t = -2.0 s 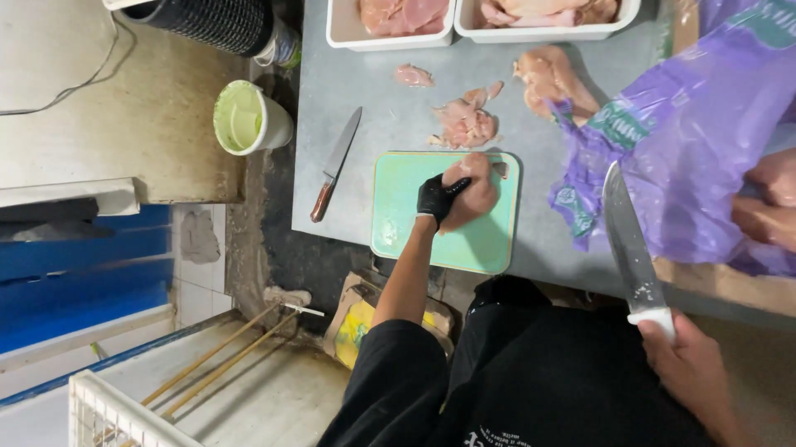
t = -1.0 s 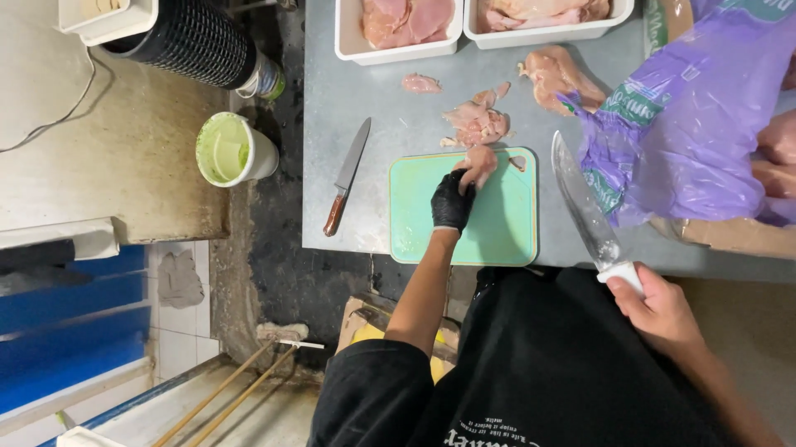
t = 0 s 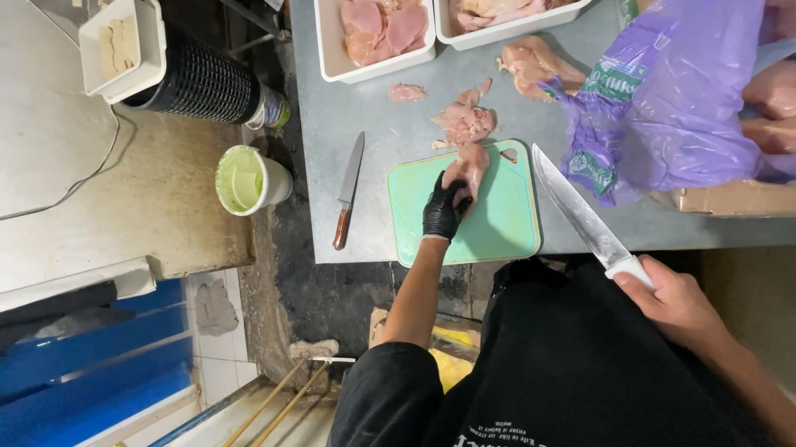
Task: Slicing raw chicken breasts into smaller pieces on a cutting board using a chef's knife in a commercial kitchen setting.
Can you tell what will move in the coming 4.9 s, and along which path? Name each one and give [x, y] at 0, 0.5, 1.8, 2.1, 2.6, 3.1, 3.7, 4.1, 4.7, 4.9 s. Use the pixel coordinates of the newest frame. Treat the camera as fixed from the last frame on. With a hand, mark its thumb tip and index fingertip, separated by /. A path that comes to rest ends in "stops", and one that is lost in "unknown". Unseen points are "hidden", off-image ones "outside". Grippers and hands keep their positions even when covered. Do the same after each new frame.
white-handled chef's knife: [590, 223] [573, 229] [497, 233] [516, 272] [539, 246] [508, 244] [514, 242] [507, 238] [517, 243] [514, 241]
small chicken tenderloin strip: hidden hidden [447, 188] [425, 200] [406, 215] [415, 223] [425, 234] [424, 236] [430, 205] [436, 201]
left hand: [465, 193]/[463, 180] [461, 201]/[434, 176] [452, 193]/[450, 201] [417, 185]/[427, 189] [408, 224]/[399, 210] [435, 188]/[417, 167] [438, 178]/[419, 155] [438, 182]/[423, 158] [432, 215]/[415, 194] [441, 210]/[429, 201]
right hand: [620, 277]/[638, 298] [612, 281]/[639, 299] [512, 248]/[523, 259] [548, 288]/[566, 295] [575, 272]/[599, 286] [531, 284]/[540, 295] [537, 285]/[548, 300] [530, 284]/[545, 299] [543, 288]/[563, 310] [541, 283]/[560, 303]

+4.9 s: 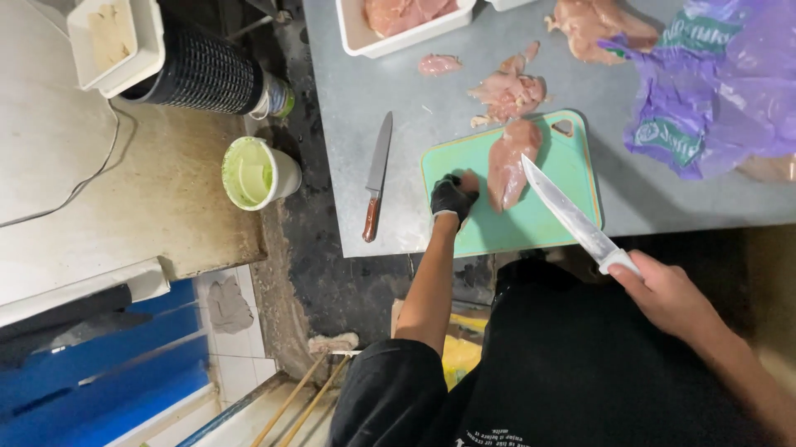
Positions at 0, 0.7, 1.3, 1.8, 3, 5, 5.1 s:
white-handled chef's knife: [577, 221] [620, 211] [656, 207] [664, 202] [578, 199] [511, 251] [509, 252]
raw chicken breast: [511, 163] [511, 163] [536, 181] [544, 176] [563, 183] hidden [546, 202]
small chicken tenderloin strip: [468, 183] outside [387, 4] hidden hidden hidden hidden
left hand: [477, 191]/[462, 183] [410, 2]/outside [587, 183]/[562, 157] [582, 160]/[554, 123] [554, 207]/[572, 180] unknown
right hand: [615, 268]/[636, 289] [652, 264]/[660, 281] [683, 266]/[692, 286] [698, 247]/[699, 258] [575, 221]/[575, 241] [511, 277]/[514, 293] [509, 280]/[511, 295]

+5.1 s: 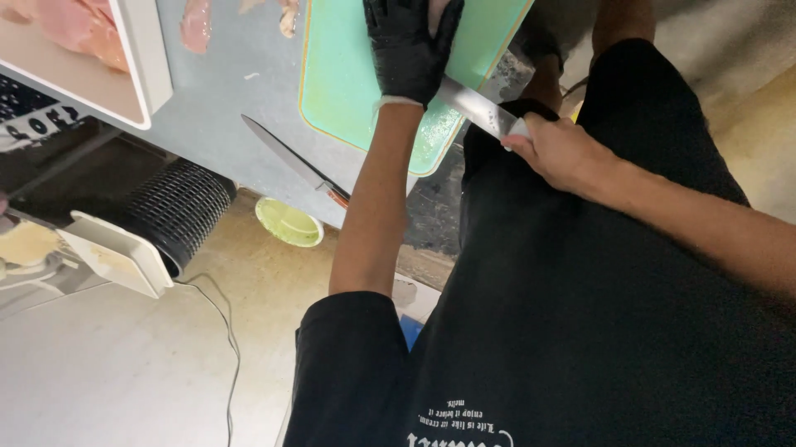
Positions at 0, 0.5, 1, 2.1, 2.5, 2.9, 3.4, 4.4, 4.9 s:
white-handled chef's knife: [475, 107] [493, 169] [449, 47] outside outside [494, 32] [494, 36] [479, 80] [471, 104]
raw chicken breast: [435, 15] [436, 13] [427, 20] outside outside outside outside hidden hidden
thin chicken slice: hidden outside [348, 45] outside outside outside outside hidden hidden
left hand: [453, 3]/outside outside [311, 38]/[309, 23] [446, 5]/outside [454, 10]/outside [457, 9]/outside [457, 5]/outside unknown
right hand: [505, 139]/[529, 144] [536, 187]/[557, 183] [504, 80]/[528, 84] [580, 32]/[612, 59] [493, 12]/[528, 35] [526, 71]/[546, 70] [534, 66]/[561, 70] [500, 109]/[527, 117] [498, 142]/[520, 153]

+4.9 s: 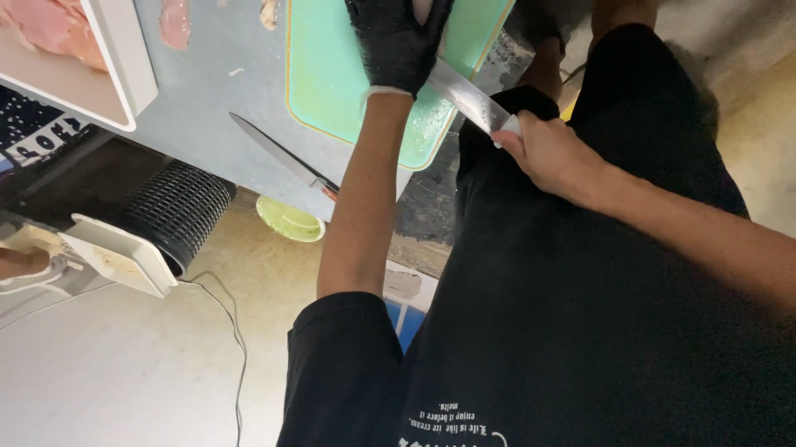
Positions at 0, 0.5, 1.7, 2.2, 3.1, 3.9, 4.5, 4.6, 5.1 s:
white-handled chef's knife: [466, 96] [469, 117] [429, 2] [434, 76] outside outside [484, 5] [494, 9] [460, 3]
raw chicken breast: hidden [434, 28] [414, 6] [414, 6] [414, 6] outside outside outside outside
thin chicken slice: hidden hidden outside [349, 35] [53, 53] outside stops
right hand: [496, 135]/[519, 145] [506, 154]/[528, 155] [457, 41]/[487, 54] [478, 118]/[507, 121] [572, 60]/[585, 43] outside [552, 53]/outside [569, 67]/[544, 9] [515, 41]/outside

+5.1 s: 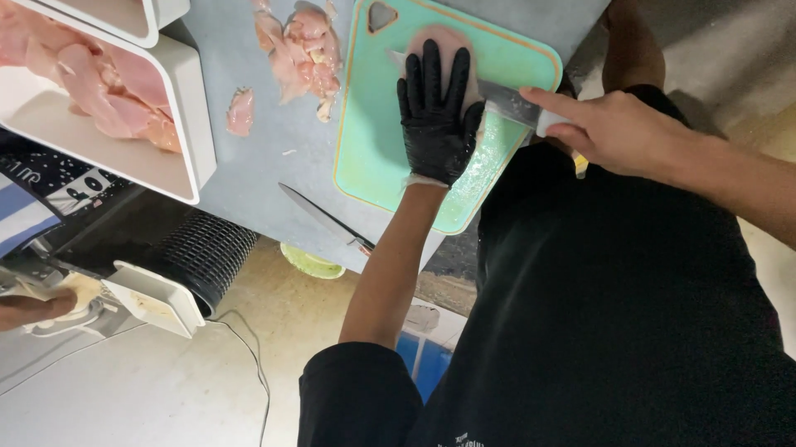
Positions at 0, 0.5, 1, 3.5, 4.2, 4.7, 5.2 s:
white-handled chef's knife: [504, 102] [504, 119] [511, 129] [544, 155] [463, 111] [486, 165] [509, 183]
raw chicken breast: [442, 72] [453, 77] [457, 83] [457, 118] stops
thin chicken slice: hidden hidden hidden hidden [414, 127] [405, 134] [388, 150]
right hand: [555, 134]/[530, 90] [545, 151]/[524, 108] [561, 159]/[531, 118] [615, 203]/[596, 160] [503, 154]/[490, 108] [543, 216]/[528, 170] [584, 231]/[556, 183]

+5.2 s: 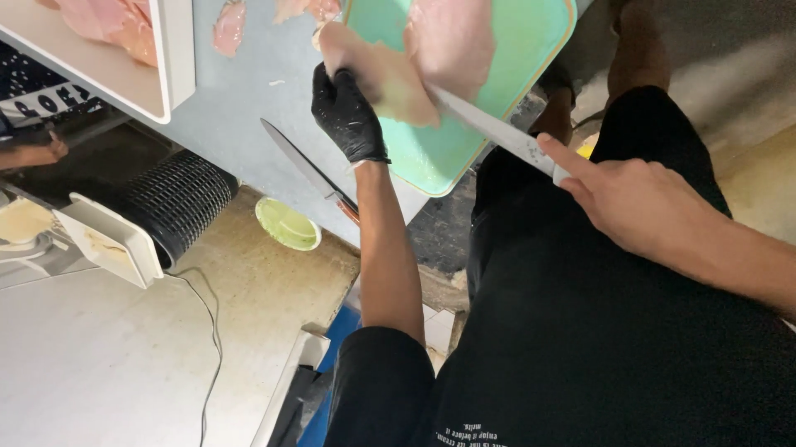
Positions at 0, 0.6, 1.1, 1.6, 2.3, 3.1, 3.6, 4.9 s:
white-handled chef's knife: [500, 132] [493, 145] [515, 158] [593, 17] [578, 11] [529, 25] [529, 44] [522, 82]
raw chicken breast: [451, 43] [451, 43] [451, 43] [461, 37] [448, 47] outside outside [490, 8]
thin chicken slice: [379, 77] [382, 83] [81, 90] [91, 8] stops
left hand: [340, 77]/[350, 79] [343, 85]/[351, 80] [76, 106]/[42, 100] [476, 0]/outside [429, 92]/[421, 91] [489, 21]/outside [489, 23]/outside [489, 29]/outside
right hand: [567, 189]/[547, 137] [546, 201]/[531, 152] [579, 195]/[554, 144] [631, 101]/[660, 18] [629, 84]/[654, 73] [568, 90]/[597, 89] [568, 108]/[587, 109] [526, 115]/[550, 119]

